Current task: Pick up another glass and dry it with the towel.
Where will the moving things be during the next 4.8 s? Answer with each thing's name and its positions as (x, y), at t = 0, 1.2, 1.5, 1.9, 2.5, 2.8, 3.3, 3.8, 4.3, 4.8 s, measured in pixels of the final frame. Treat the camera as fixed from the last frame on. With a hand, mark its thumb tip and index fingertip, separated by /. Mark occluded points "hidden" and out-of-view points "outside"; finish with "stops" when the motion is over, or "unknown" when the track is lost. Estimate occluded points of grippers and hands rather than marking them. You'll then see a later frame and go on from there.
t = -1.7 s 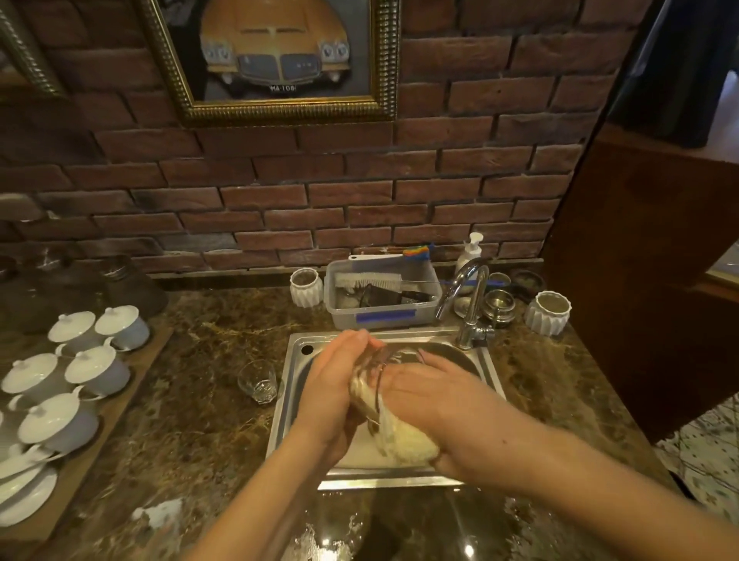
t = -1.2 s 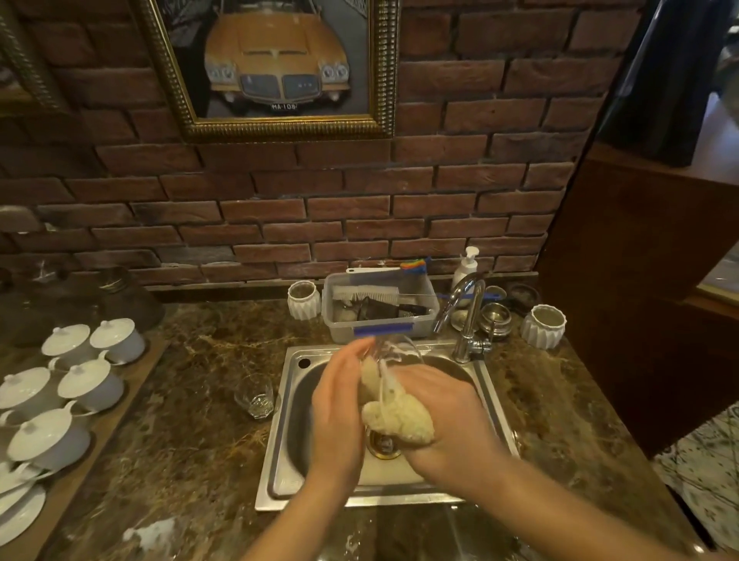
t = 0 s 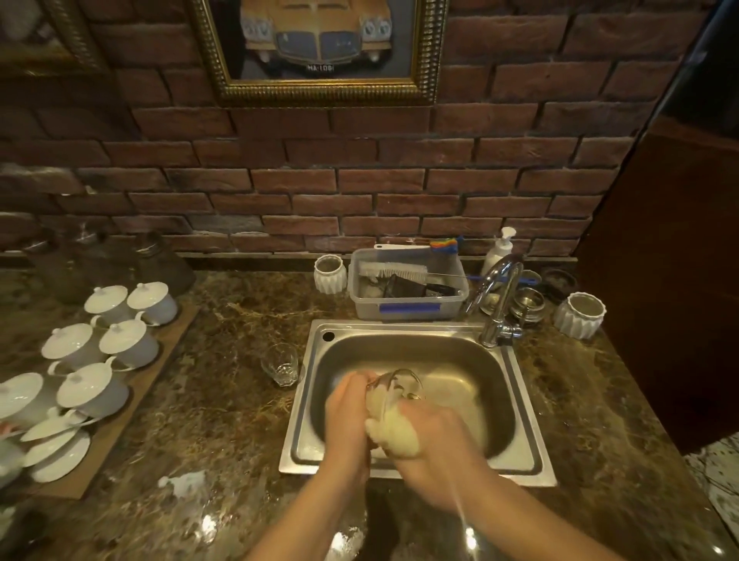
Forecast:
clear drinking glass: (388, 394) (418, 419) (412, 424) (395, 372) (404, 372) (414, 361) (415, 357) (397, 362) (399, 371) (408, 376)
pale yellow towel: (393, 428) (448, 406) (436, 411) (423, 368) (433, 370) (458, 368) (454, 362) (437, 362) (443, 387) (441, 375)
left hand: (375, 376)/(383, 385) (408, 362)/(420, 375) (437, 422)/(425, 379) (401, 378)/(394, 342) (405, 373)/(413, 359) (416, 376)/(412, 355) (415, 373)/(409, 348) (413, 390)/(397, 349) (440, 368)/(427, 357) (443, 423)/(410, 322)
right hand: (380, 438)/(384, 421) (428, 421)/(425, 389) (432, 431)/(422, 374) (412, 389)/(406, 340) (420, 394)/(430, 332) (436, 385)/(443, 335) (434, 379)/(431, 337) (418, 380)/(417, 348) (419, 413)/(432, 345) (418, 378)/(410, 334)

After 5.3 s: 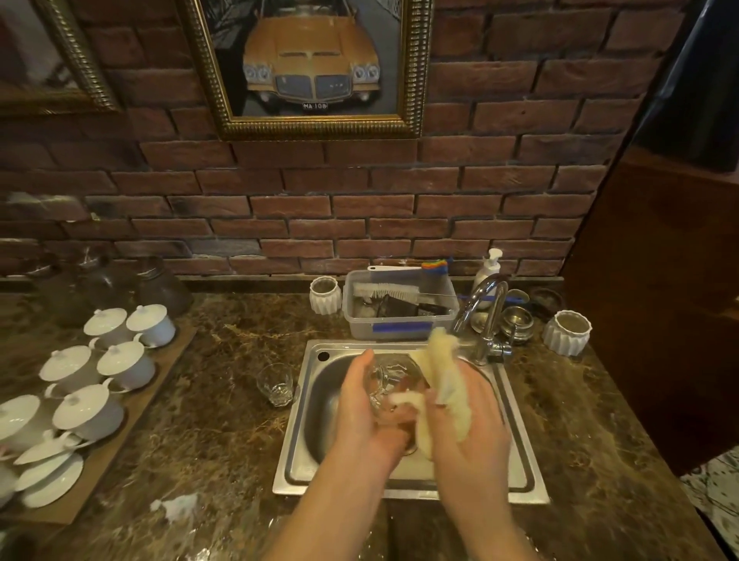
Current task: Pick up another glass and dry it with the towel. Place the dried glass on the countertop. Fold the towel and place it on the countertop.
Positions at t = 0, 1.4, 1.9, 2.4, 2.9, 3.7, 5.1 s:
clear drinking glass: (390, 386) (317, 457) (253, 428) (229, 378) (237, 379) stops
pale yellow towel: (442, 387) (355, 496) (344, 478) (344, 450) (342, 465) (351, 493) (385, 489)
left hand: (386, 343)/(412, 363) (334, 434)/(337, 442) (271, 412)/(239, 416) (247, 389)/(219, 372) (249, 391)/(235, 363) (367, 458)/(359, 458) (368, 448)/(383, 454)
right hand: (426, 386)/(435, 357) (349, 489)/(334, 479) (358, 433)/(327, 456) (330, 456)/(334, 438) (331, 466)/(338, 454) (336, 504)/(342, 449) (418, 512)/(413, 502)

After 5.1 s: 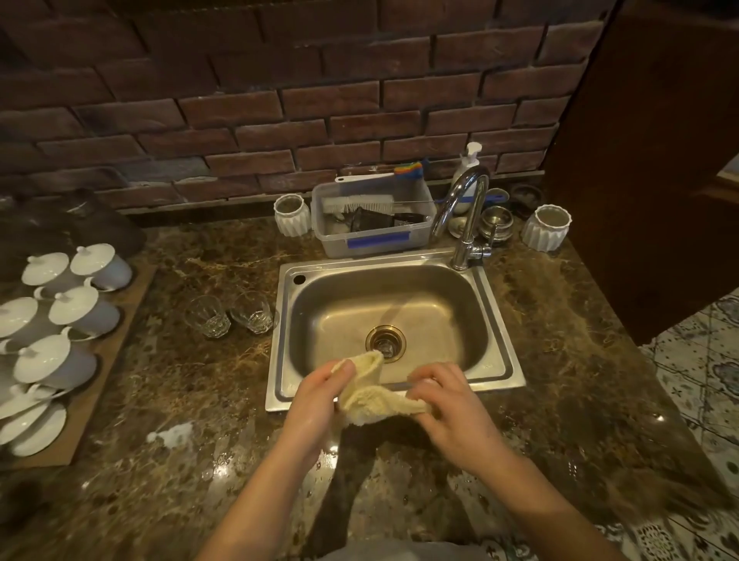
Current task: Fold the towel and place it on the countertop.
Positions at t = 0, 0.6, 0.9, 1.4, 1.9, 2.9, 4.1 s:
pale yellow towel: (372, 396) (373, 403) (382, 391) (387, 407) (410, 416) (349, 547) (361, 460)
left hand: (351, 361)/(367, 364) (387, 347)/(377, 352) (386, 406)/(368, 361) (353, 377)/(364, 365) (366, 391)/(366, 393) (281, 528)/(286, 510) (354, 485)/(352, 446)
right hand: (405, 411)/(399, 403) (394, 396)/(375, 379) (401, 384)/(396, 371) (412, 403)/(400, 386) (449, 419)/(456, 405) (403, 532)/(406, 522) (363, 493)/(369, 452)

